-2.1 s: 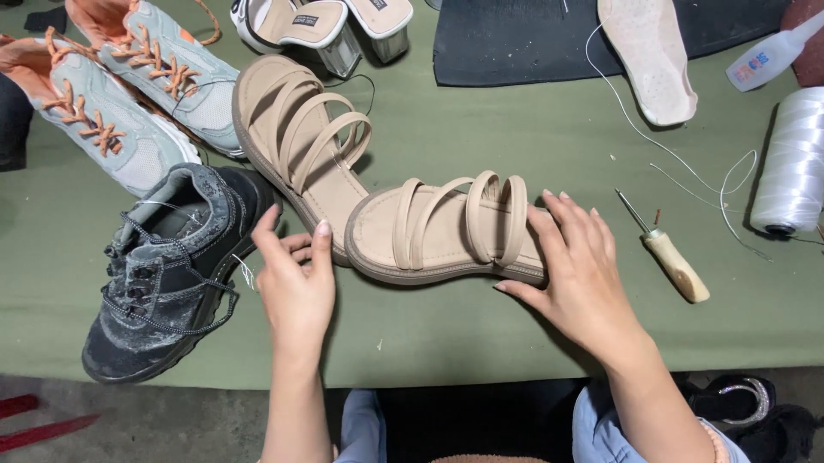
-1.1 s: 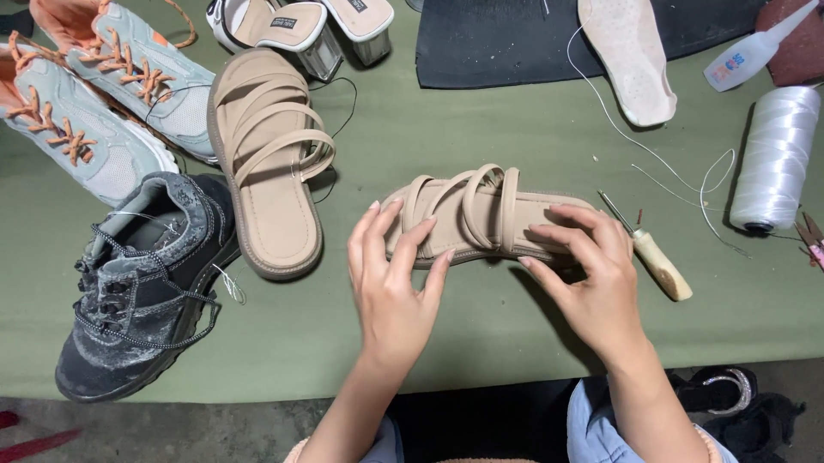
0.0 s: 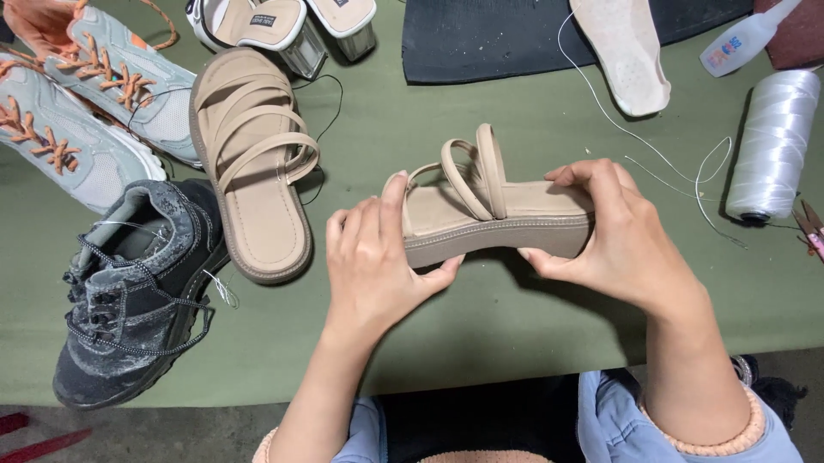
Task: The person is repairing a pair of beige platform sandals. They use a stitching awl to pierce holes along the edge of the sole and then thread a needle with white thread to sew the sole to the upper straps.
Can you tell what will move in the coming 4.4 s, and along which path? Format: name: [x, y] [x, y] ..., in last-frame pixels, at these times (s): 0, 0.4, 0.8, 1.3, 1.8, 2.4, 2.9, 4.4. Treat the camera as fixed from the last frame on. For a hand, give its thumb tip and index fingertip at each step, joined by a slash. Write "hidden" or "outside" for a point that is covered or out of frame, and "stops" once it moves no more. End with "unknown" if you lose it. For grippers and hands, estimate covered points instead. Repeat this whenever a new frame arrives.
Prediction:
beige platform sandal: [479, 212] [471, 212] [473, 215] [467, 225] [470, 229] [468, 233] [434, 175] [429, 193]
wooden-handled stitching awl: [646, 251] [646, 251] [646, 251] [646, 251] [646, 251] [654, 239] [672, 217] [551, 235]
left hand: [458, 252]/[402, 178] [466, 269]/[411, 197] [466, 257]/[461, 224] [483, 254]/[467, 235] [463, 263]/[462, 242] [463, 264]/[463, 249] [435, 206]/[441, 240] [448, 223]/[444, 202]
right hand: [529, 258]/[565, 186] [528, 248]/[537, 194] [527, 229]/[533, 220] [514, 225]/[516, 253] [718, 272]/[731, 266] [662, 264]/[680, 253] [685, 240]/[681, 220] [569, 241]/[563, 234]

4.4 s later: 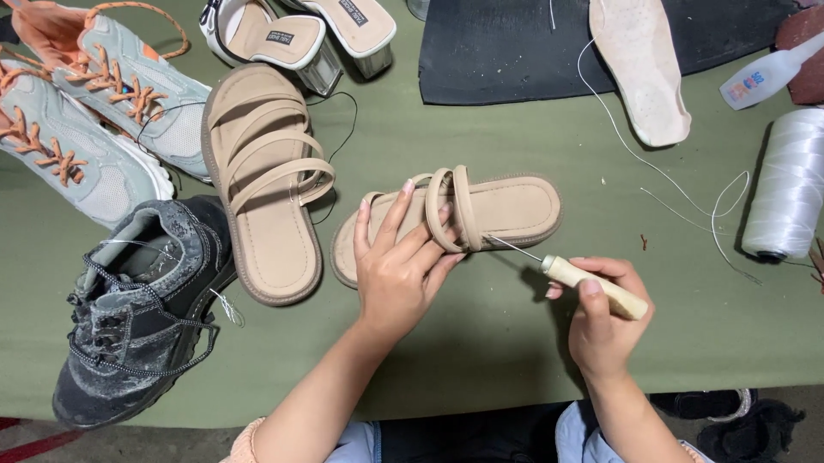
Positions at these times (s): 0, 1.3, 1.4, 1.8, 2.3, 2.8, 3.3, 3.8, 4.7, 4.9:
wooden-handled stitching awl: [575, 278] [574, 281] [573, 280] [557, 290] [532, 312] [601, 270] [571, 208] stops
left hand: [466, 253]/[461, 232] [479, 252]/[471, 245] [477, 252]/[464, 255] [475, 244]/[469, 251] [475, 240]/[460, 244] [465, 247]/[433, 229] [460, 244]/[445, 254] [451, 241]/[440, 251] stops
right hand: [588, 278]/[581, 267] [579, 277]/[573, 272] [575, 276]/[570, 272] [546, 291]/[555, 280] [512, 315]/[526, 303] [573, 279]/[600, 258] [471, 261]/[486, 229] [487, 239]/[491, 238] [486, 245]/[492, 248] [491, 243]/[495, 243]

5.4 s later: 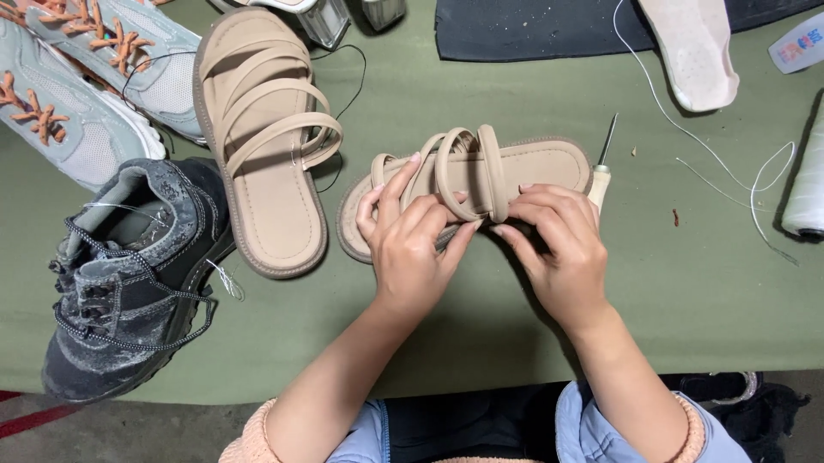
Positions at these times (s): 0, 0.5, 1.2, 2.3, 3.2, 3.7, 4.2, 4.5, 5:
wooden-handled stitching awl: [600, 179] [596, 192] [639, 219] [599, 246] [617, 229] [620, 226] [649, 219] [672, 198] [672, 198]
left hand: [473, 213]/[458, 214] [495, 226]/[461, 200] [486, 217]/[477, 241] [487, 208]/[477, 204] [502, 218]/[414, 149] [495, 222]/[428, 144] [498, 228]/[431, 179] [483, 207]/[435, 181] [472, 202]/[444, 171]
right hand: [499, 222]/[507, 215] [567, 228]/[611, 181] [622, 236]/[642, 212] [535, 234]/[531, 238] [540, 234]/[540, 238] [543, 229]/[544, 228] [643, 205]/[633, 175] [605, 213]/[592, 180] [561, 220]/[551, 181]

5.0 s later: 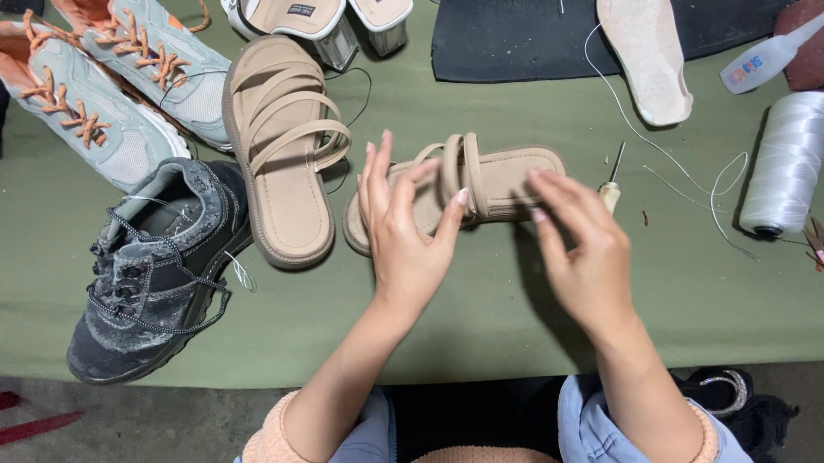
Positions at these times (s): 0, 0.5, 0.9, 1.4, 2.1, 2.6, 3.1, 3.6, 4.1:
wooden-handled stitching awl: [610, 192] [610, 205] [643, 210] [617, 216] [571, 230] [585, 208] [548, 261] [569, 256] [559, 268]
left hand: [462, 193]/[438, 168] [492, 202]/[479, 191] [499, 231]/[424, 137] [465, 221]/[438, 134] [460, 225]/[448, 136] [465, 231]/[450, 136] [489, 224]/[448, 136] [471, 213]/[446, 138] [472, 214]/[447, 139]
right hand: [540, 211]/[530, 178] [599, 234]/[615, 188] [664, 223]/[670, 216] [571, 214]/[577, 204] [519, 243]/[520, 233] [531, 223]/[535, 213] [505, 262]/[507, 239] [529, 251]/[532, 234] [526, 256]/[520, 240]

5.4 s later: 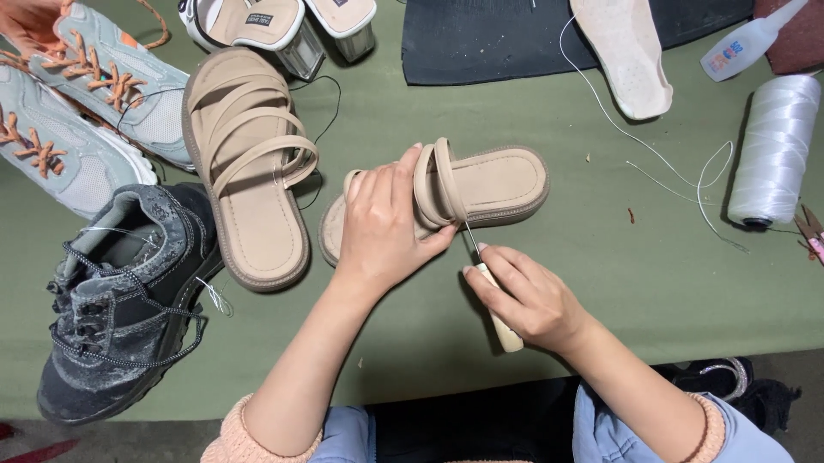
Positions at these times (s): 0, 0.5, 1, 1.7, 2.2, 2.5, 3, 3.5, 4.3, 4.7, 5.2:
beige platform sandal: [434, 198] [434, 200] [433, 200] [433, 200] [432, 200] [430, 204] [455, 216] [468, 221] [474, 232] [474, 231] [466, 229]
wooden-handled stitching awl: [492, 293] [525, 274] [499, 273] [484, 277] [611, 252] [631, 211] stops
left hand: [447, 225]/[417, 147] [449, 223]/[416, 148] [447, 227]/[416, 154] [444, 228]/[420, 156] [447, 231]/[414, 151] [447, 246]/[391, 162] [440, 286]/[415, 242] [481, 266]/[455, 274] [478, 258]/[449, 231] [476, 260]/[434, 228] [445, 281]/[440, 245]
right hand: [478, 283]/[468, 275] [521, 283]/[515, 250] [506, 293]/[502, 260] [487, 293]/[491, 263] [605, 269]/[619, 235] [553, 227]/[578, 172] [501, 275]/[538, 190] [474, 311]/[483, 259] [518, 221]/[537, 168] [524, 220]/[533, 176] [507, 246]/[519, 211]

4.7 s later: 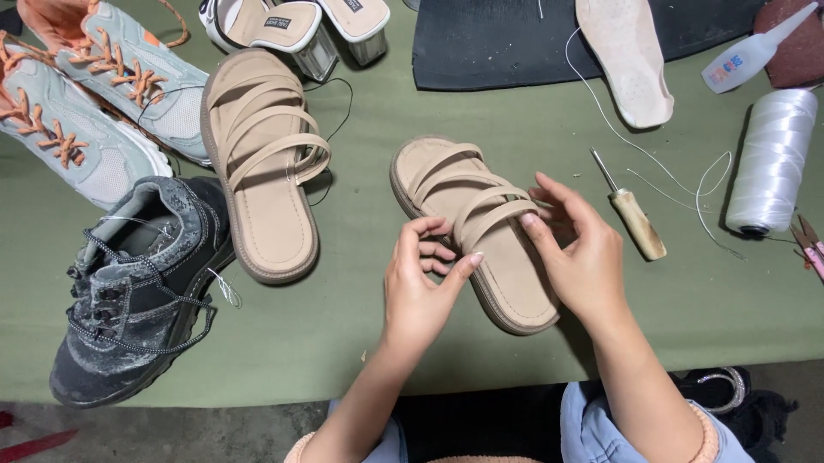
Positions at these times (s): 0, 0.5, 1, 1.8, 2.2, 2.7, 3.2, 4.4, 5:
loose white thread: [691, 192] [691, 192] [691, 192] [691, 192] [707, 227] [578, 276] [551, 308] [602, 249] [571, 53]
left hand: [480, 256]/[440, 225] [450, 277]/[446, 241] [459, 257]/[455, 236] [472, 264]/[458, 263] [459, 285]/[450, 266] [498, 349]/[502, 338] [500, 382]/[494, 390] [506, 397]/[526, 348] [375, 128]/[390, 89]
right hand: [528, 219]/[537, 177] [511, 244]/[523, 211] [503, 300]/[540, 203] [704, 247]/[721, 229] [712, 264]/[713, 267] [466, 418]/[477, 426] [496, 431]/[512, 435] [514, 352]/[505, 294] [685, 8]/[651, 20]

